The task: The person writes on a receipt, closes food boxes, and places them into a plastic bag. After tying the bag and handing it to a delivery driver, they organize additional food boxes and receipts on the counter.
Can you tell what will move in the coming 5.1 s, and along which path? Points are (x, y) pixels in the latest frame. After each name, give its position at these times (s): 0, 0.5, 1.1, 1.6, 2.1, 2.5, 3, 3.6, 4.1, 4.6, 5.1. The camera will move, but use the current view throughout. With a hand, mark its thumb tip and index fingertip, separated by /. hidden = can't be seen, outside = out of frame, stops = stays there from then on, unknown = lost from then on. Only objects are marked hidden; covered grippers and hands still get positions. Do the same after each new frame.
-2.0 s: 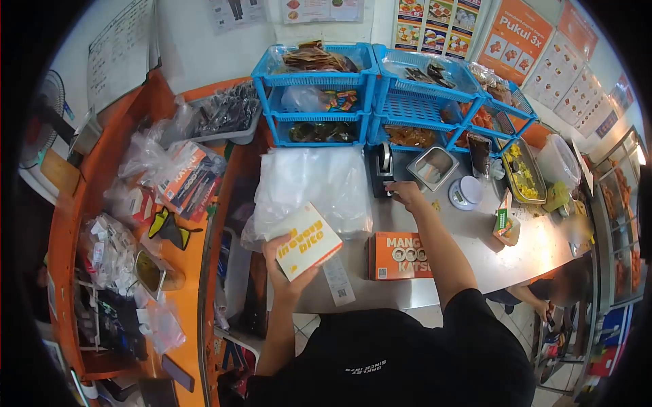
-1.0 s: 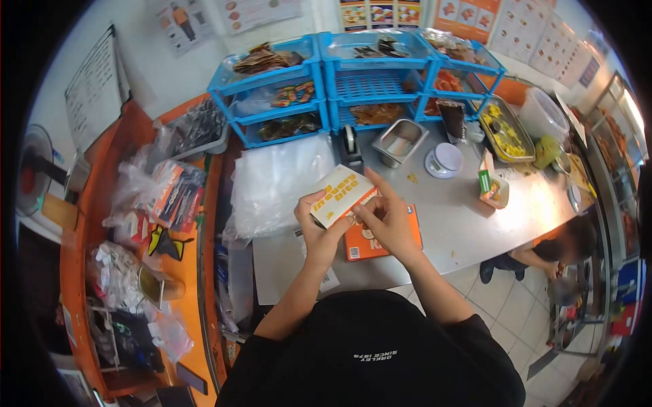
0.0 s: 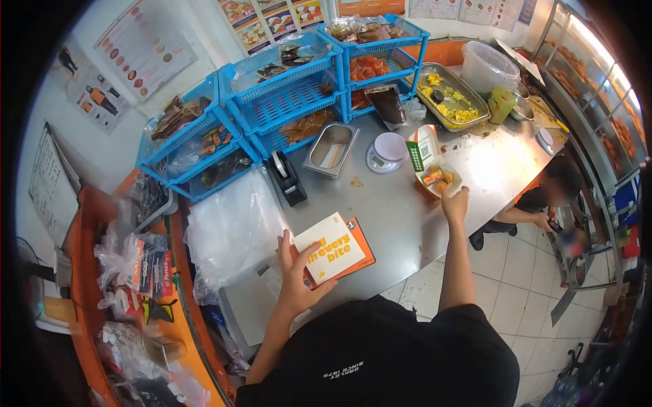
white 'joy in every bite' food box: (328, 247) (315, 275) stops
white 'joy in every bite' food box: (434, 169) (417, 165) (309, 236) (313, 256) (335, 241) (337, 244) (322, 251) (292, 277) (221, 280) (229, 258) (245, 269)
left hand: (334, 279)/(319, 246) (294, 259)/(275, 237) (280, 203)/(251, 173) (317, 293)/(302, 273) (337, 265)/(342, 204) (355, 271)/(350, 211) (339, 290)/(314, 238) (311, 298)/(283, 269) (236, 295)/(208, 276) (243, 265)/(219, 257) (266, 284)/(231, 260)
right hand: (448, 187)/(459, 183) (439, 187)/(435, 192) (326, 211)/(337, 181) (351, 248)/(330, 240) (372, 254)/(366, 210) (370, 253)/(377, 207) (347, 236)/(342, 217) (339, 226)/(334, 228) (288, 185)/(289, 192) (265, 230)/(265, 245) (279, 271)/(298, 265)

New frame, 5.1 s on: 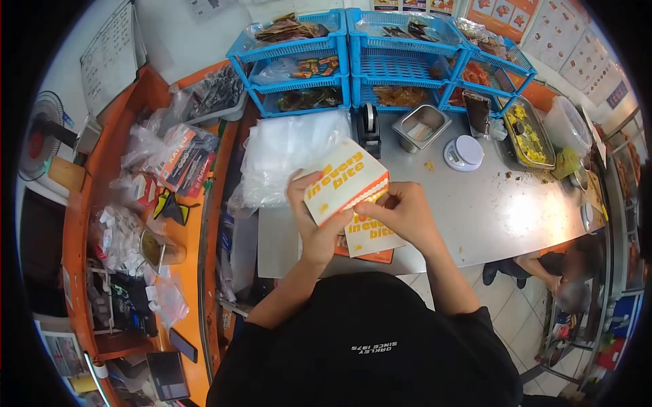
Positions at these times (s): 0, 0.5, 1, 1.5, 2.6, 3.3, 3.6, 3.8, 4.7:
white 'joy in every bite' food box: (373, 234) (369, 251) (430, 221) (450, 202) stops
white 'joy in every bite' food box: (344, 183) (368, 215) (433, 198) (463, 183) stops
orange katsu box: (367, 253) (333, 229) (393, 211) (397, 231) stops
large clear plastic bag: hidden hidden hidden (295, 160) (289, 150) (353, 182) (342, 188) (318, 183) (321, 179)
left hand: (345, 211)/(317, 173) (316, 225)/(309, 191) (411, 218)/(395, 202) (316, 189)/(298, 170) (292, 147)/(258, 127) (312, 189)/(321, 157) (284, 195)/(284, 156) (279, 175)/(239, 154) (240, 199)/(231, 211)
right hand: (363, 204)/(380, 207) (396, 216)/(404, 198) (456, 205)/(447, 199) (396, 168)/(404, 132) (265, 101)/(282, 113) (453, 214)/(373, 171) (387, 217)/(384, 215) (385, 202)/(389, 213) (424, 157)/(429, 162)

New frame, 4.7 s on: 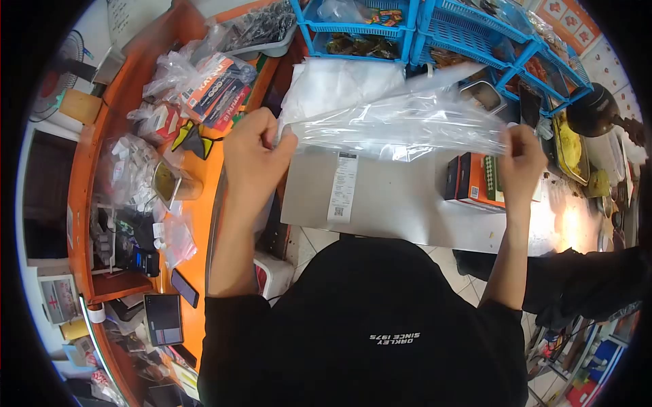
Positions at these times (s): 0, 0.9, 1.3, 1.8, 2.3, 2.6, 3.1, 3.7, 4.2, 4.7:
large clear plastic bag: (392, 122) (387, 133) (371, 154) (392, 188) (406, 196) (393, 154) (372, 182) (384, 185) (360, 169) (360, 169)
small clear plastic packet: (341, 10) (341, 10) (341, 10) (341, 10) (341, 10) (341, 10) (341, 10) (341, 10) (331, 11) (340, 39)
left hand: (290, 128)/(276, 139) (294, 125)/(303, 124) (279, 125)/(285, 123) (294, 180)/(294, 195) (385, 190)/(385, 162) (383, 143)/(382, 139) (349, 162)/(346, 158) (362, 202)/(364, 163) (342, 117)/(344, 99) (330, 47)/(331, 44)
right hand: (497, 130)/(499, 136) (485, 130)/(466, 131) (463, 137)/(455, 177) (499, 171)/(493, 176) (426, 169)/(431, 185) (412, 138)/(445, 115) (390, 180)/(400, 157) (400, 201)/(408, 170) (340, 19)/(345, 9) (350, 65)/(351, 49)

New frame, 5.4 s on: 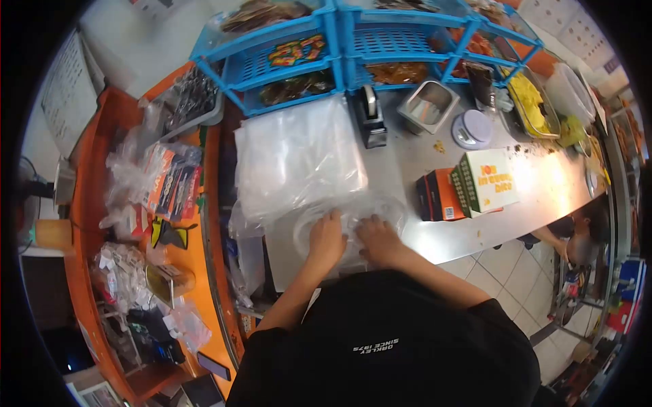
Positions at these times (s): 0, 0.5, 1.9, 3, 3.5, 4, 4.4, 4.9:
white 'joy in every bite' food box: (488, 180) (488, 180) (488, 180) (358, 240) (382, 233) hidden hidden hidden
large clear plastic bag: (349, 232) (369, 239) (366, 250) (351, 249) stops
left hand: (343, 231)/(338, 214) (433, 187)/(414, 165) (314, 215)/(309, 215) (312, 245)/(314, 239) (337, 236)/(316, 220) (308, 252)/(301, 218) (293, 260)/(293, 223) (282, 255)/(280, 224)
right hand: (363, 248)/(360, 227) (539, 169)/(524, 162) (397, 197)/(402, 196) (337, 273)/(360, 221) (377, 264)/(385, 211) (344, 277)/(331, 252) (336, 264)/(333, 241) (329, 255)/(330, 238)

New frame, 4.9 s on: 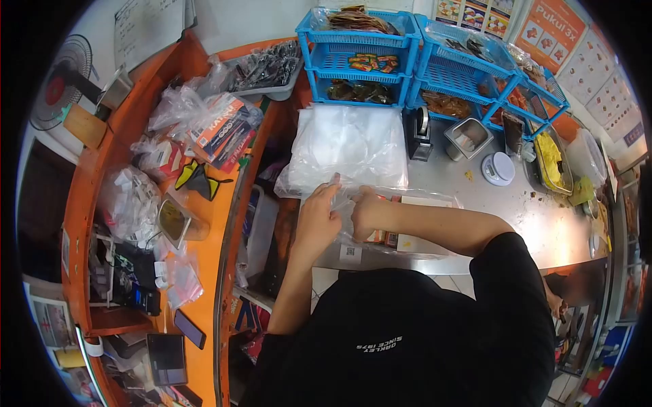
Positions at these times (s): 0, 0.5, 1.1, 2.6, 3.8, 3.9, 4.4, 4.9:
white 'joy in every bite' food box: (423, 241) (423, 241) (423, 241) hidden (421, 164) (407, 191) (414, 220) (414, 220)
orange katsu box: (390, 239) (390, 239) (390, 239) hidden (449, 207) (448, 201) (460, 211) (460, 211)
dark blue food box: hidden hidden hidden hidden (468, 240) (462, 216) hidden hidden
large clear plastic bag: (389, 224) (410, 225) (478, 226) (435, 246) (438, 206) (427, 203) (424, 211) (421, 218)
left hand: (331, 210)/(339, 181) (356, 211)/(363, 201) (411, 187)/(415, 165) (451, 266)/(459, 256) (443, 175)/(442, 168) (439, 188)/(434, 183) (433, 216)/(428, 211) (425, 227)/(428, 222)
right hand: (363, 233)/(365, 221) (468, 209)/(476, 194) (553, 226)/(555, 190) (416, 223)/(422, 221) (449, 208)/(432, 207) (427, 224)/(415, 228) (462, 133)/(462, 131) (461, 131)/(461, 130)

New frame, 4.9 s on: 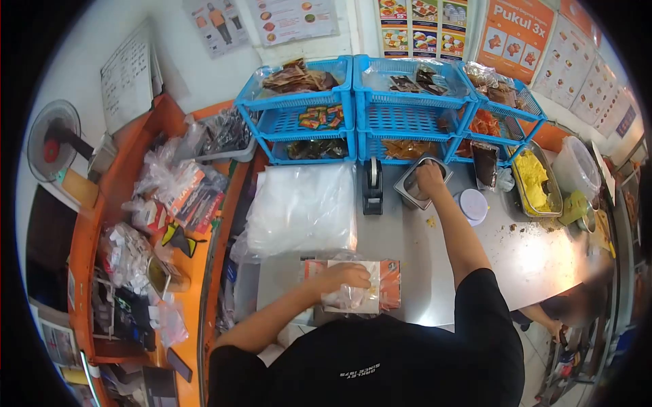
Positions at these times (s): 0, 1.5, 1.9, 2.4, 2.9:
left hand: (357, 294)/(362, 288) (356, 284)/(354, 276) (353, 282)/(353, 276) stops
right hand: (419, 175)/(420, 174) (369, 296)/(368, 287) (357, 289)/(359, 284) (358, 289)/(356, 290) (357, 290)/(354, 292)

